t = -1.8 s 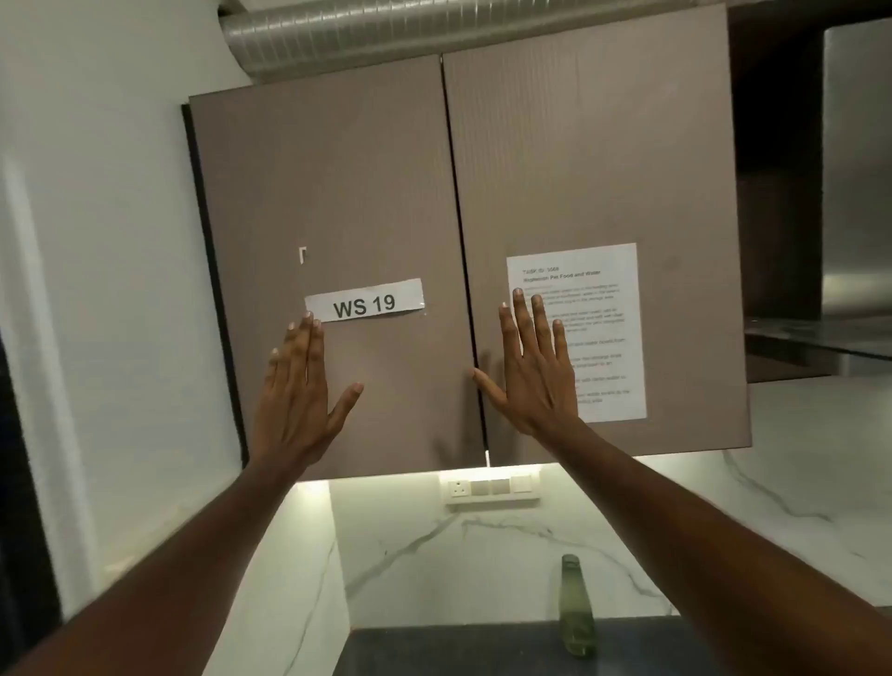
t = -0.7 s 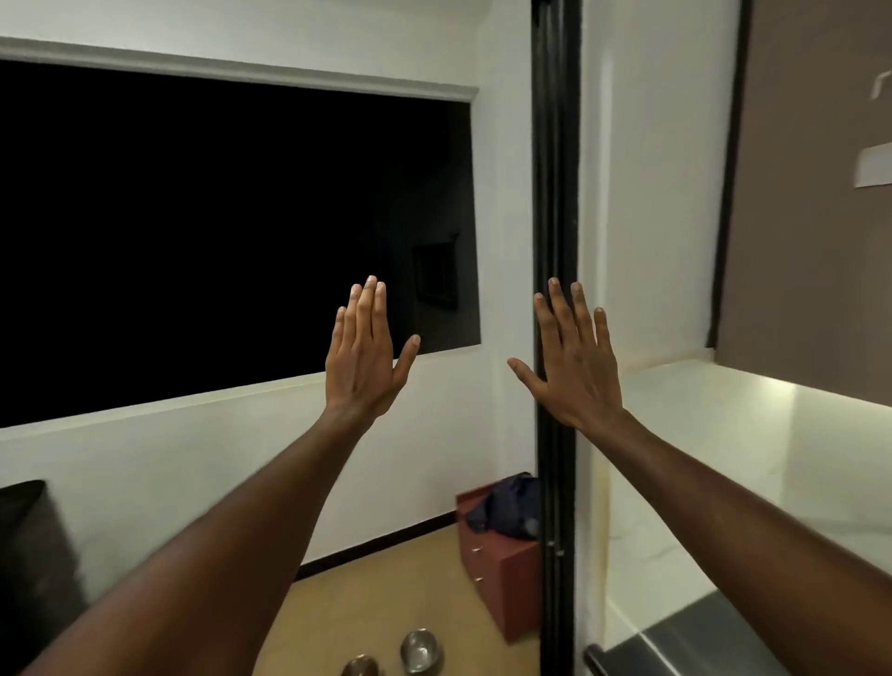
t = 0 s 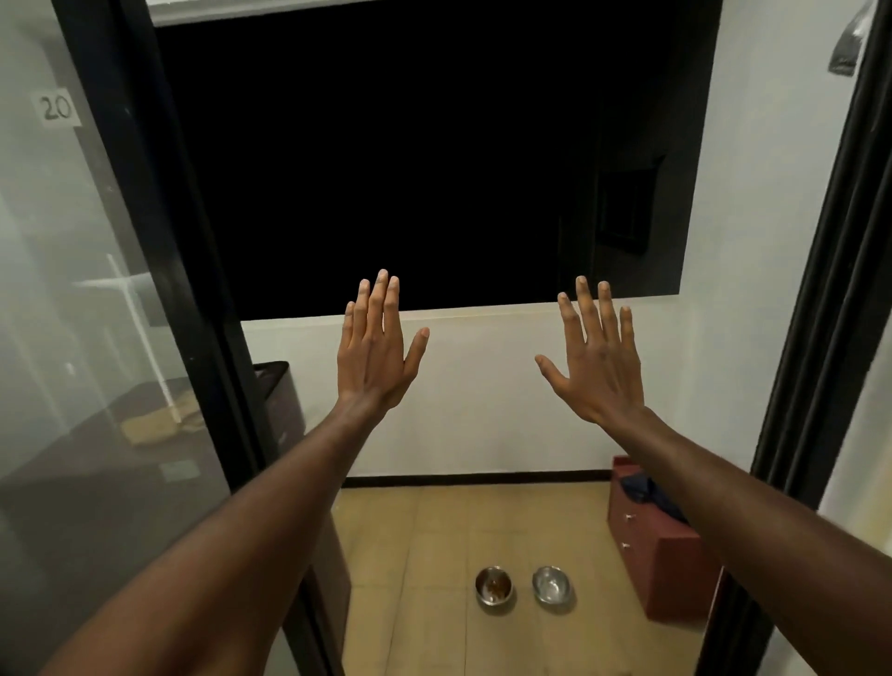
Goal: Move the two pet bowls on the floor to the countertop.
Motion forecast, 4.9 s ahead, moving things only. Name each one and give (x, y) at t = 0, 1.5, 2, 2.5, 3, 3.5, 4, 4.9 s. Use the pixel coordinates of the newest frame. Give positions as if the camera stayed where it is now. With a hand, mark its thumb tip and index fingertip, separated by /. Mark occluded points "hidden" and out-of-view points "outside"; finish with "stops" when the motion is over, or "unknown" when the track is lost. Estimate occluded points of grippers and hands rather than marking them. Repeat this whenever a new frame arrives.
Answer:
steel bowl with kibble: (493, 585) (493, 585) (493, 585) (494, 580) (499, 572) (501, 473) (487, 376) (558, 448)
steel water bowl: (551, 585) (551, 585) (551, 585) (550, 579) (552, 572) (545, 483) (536, 376) (675, 464)
left hand: (421, 328)/(388, 283) (479, 467)/(468, 449) (495, 531)/(486, 516) (484, 580)/(471, 589) (489, 578)/(492, 584) (491, 482)/(496, 485) (474, 385)/(480, 388) (528, 452)/(534, 457)
right hand: (539, 353)/(569, 295) (518, 473)/(536, 457) (537, 526)/(555, 522) (560, 585)/(575, 597) (560, 590)/(557, 592) (554, 497)/(551, 501) (551, 388)/(542, 392) (727, 503)/(708, 528)

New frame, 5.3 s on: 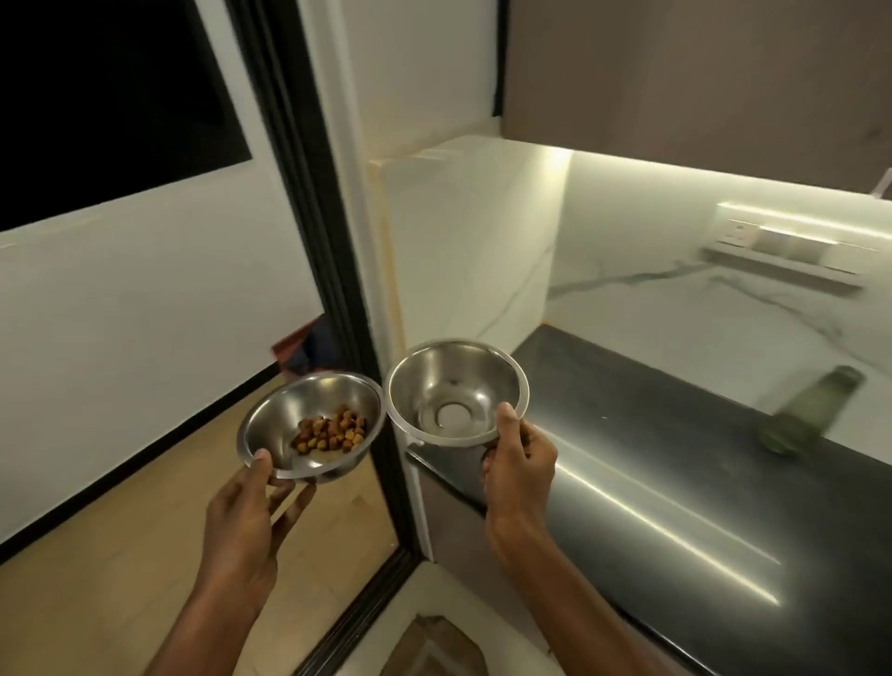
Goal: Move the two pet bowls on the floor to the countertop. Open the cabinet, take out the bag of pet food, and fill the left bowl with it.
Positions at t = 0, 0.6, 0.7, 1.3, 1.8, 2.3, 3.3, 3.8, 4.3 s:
steel bowl with kibble: (312, 425) (583, 387) (594, 389) (623, 401) (631, 397) (650, 398) stops
steel water bowl: (457, 393) (717, 440) (729, 448) (732, 450) (742, 462) (772, 473) stops
left hand: (284, 451)/(304, 452) (542, 408)/(554, 414) (553, 410)/(564, 417) (583, 420)/(589, 428) (591, 421)/(598, 429) (570, 399)/(569, 415) outside outside outside
right hand: (515, 409)/(502, 445) (744, 486)/(716, 494) (754, 493)/(724, 498) (752, 498)/(725, 499) (757, 513)/(731, 511) (775, 525)/(765, 542) outside outside outside

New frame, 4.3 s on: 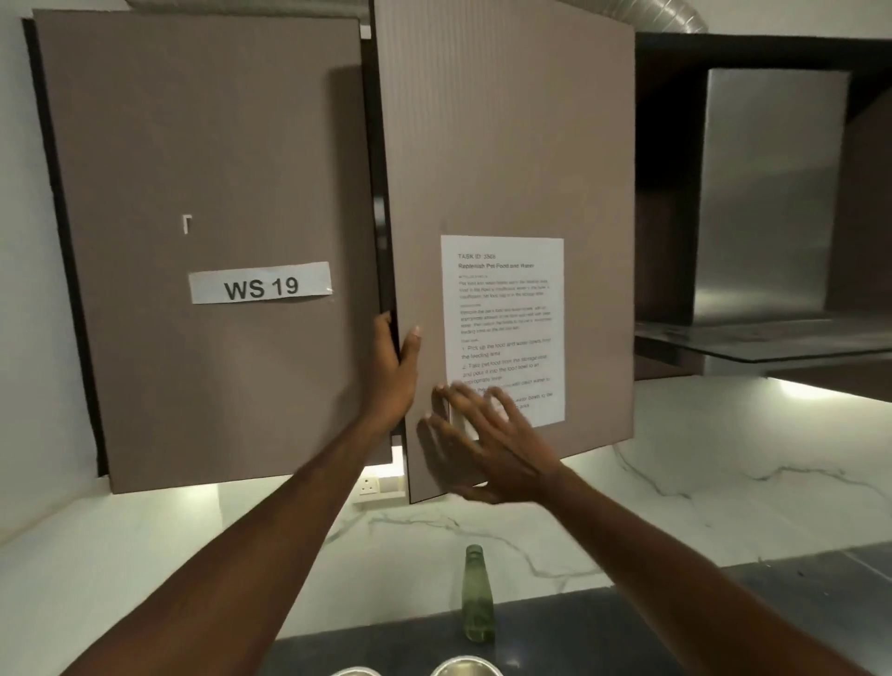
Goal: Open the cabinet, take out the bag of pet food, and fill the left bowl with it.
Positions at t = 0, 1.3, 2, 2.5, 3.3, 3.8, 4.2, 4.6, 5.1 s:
brown cabinet door with instruction sheet: (513, 237) (796, 258) (654, 255) (654, 255) (654, 255) hidden hidden hidden hidden
yellow pet food bag: hidden (519, 348) (517, 349) (514, 352) (460, 548) outside outside outside outside
left hand: (414, 328)/(402, 317) (499, 403)/(488, 385) (488, 316)/(494, 335) (486, 334)/(486, 350) (403, 557)/(404, 550) outside outside outside/(380, 675) outside
right hand: (446, 476)/(434, 402) outside (536, 321)/(531, 341) (534, 326)/(535, 337) (489, 536)/(489, 532) outside outside/(448, 666) outside outside

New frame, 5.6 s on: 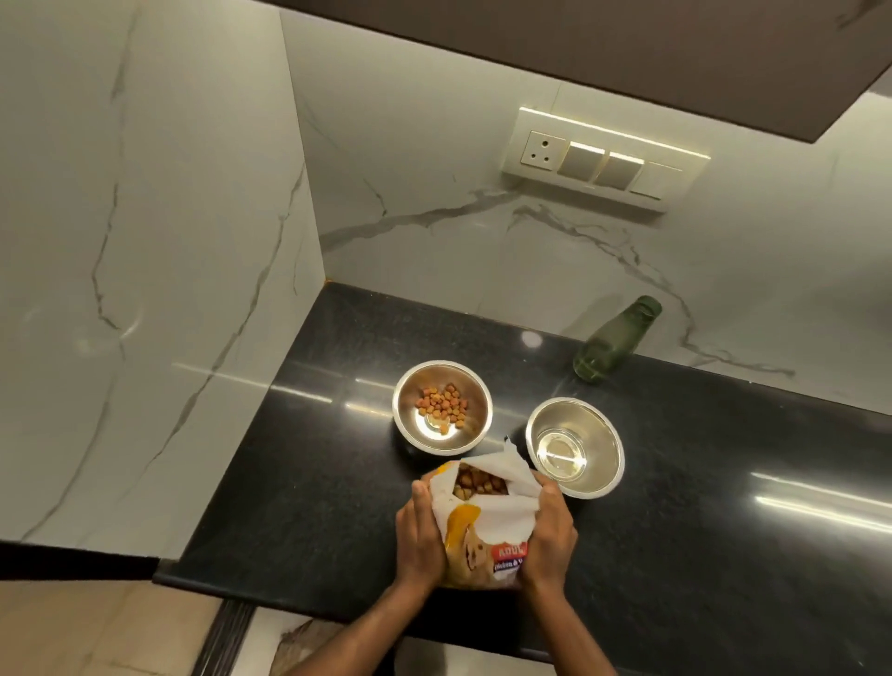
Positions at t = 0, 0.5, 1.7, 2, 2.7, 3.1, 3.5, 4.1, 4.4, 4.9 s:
yellow pet food bag: (484, 520) (504, 459) (510, 439) (503, 438) (510, 437) (511, 438) (517, 455) (493, 496) (490, 520) (498, 535)
left hand: (420, 473)/(456, 488) (405, 432)/(462, 437) (428, 424)/(500, 426) (422, 423)/(492, 421) (426, 421)/(498, 419) (431, 416)/(495, 423) (435, 419)/(492, 426) (431, 438)/(467, 445) (440, 468)/(463, 472) (462, 469)/(451, 466)
right hand: (548, 481)/(527, 471) (516, 370)/(527, 391) (482, 347)/(516, 380) (476, 347)/(513, 379) (483, 345)/(523, 383) (496, 345)/(534, 381) (527, 376)/(546, 401) (555, 462)/(536, 459) (547, 501)/(539, 489) (568, 513)/(578, 486)

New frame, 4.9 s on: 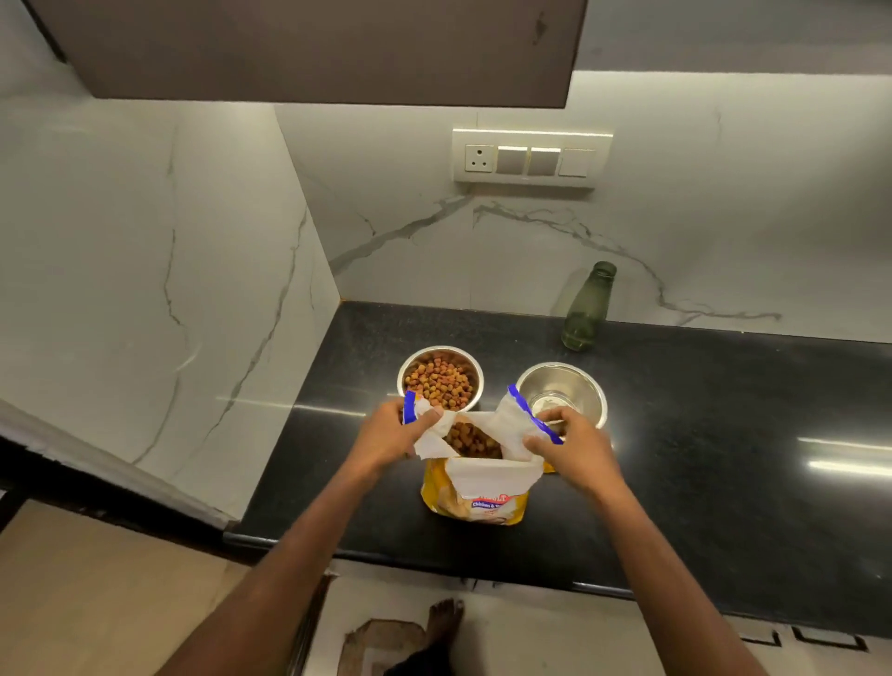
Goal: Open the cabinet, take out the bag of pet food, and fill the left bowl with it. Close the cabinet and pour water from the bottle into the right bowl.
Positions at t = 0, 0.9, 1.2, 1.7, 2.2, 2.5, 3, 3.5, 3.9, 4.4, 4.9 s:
yellow pet food bag: (477, 463) (481, 456) (477, 438) (511, 270) (507, 306) (523, 316) stops
left hand: (439, 410)/(432, 411) (490, 445)/(461, 393) (468, 370)/(459, 388) (507, 224)/(478, 248) (502, 259)/(485, 277) (497, 258)/(476, 240) (795, 279)/(844, 59) unknown
right hand: (531, 437)/(540, 416) (483, 435)/(493, 408) (491, 366)/(507, 384) (539, 213)/(555, 226) (537, 259)/(546, 268) (565, 280)/(580, 263) (881, 384)/outside unknown

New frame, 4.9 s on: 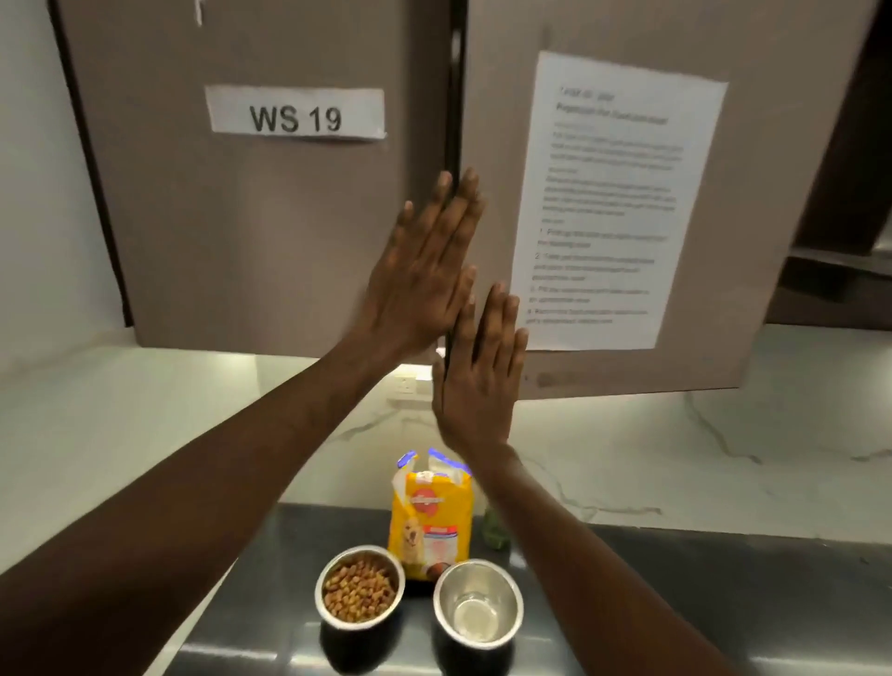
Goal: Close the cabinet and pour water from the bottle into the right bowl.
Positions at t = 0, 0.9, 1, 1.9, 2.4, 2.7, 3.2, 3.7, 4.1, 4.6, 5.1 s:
brown cabinet door with instruction sheet: (634, 181) (531, 328) (513, 352) stops
green bottle: (495, 527) (495, 527) (495, 523) (498, 498) (544, 554) (559, 578) (561, 584) (557, 578) (556, 566) (544, 546) (532, 555)
left hand: (463, 259)/(467, 187) (442, 345)/(423, 320) (437, 379)/(421, 347) (464, 634)/(456, 637) (466, 643)/(457, 643) (468, 646)/(461, 646) (471, 648)/(465, 648) (471, 645)/(465, 646) stops
right hand: (444, 345)/(483, 298) (467, 377)/(469, 343) (471, 413)/(470, 376) (488, 497)/(498, 482) (530, 569)/(527, 545) (546, 596)/(540, 567) (546, 606)/(541, 577) (543, 606)/(536, 579) (543, 600)/(536, 574) (539, 579)/(526, 559) (516, 587)/(511, 559)

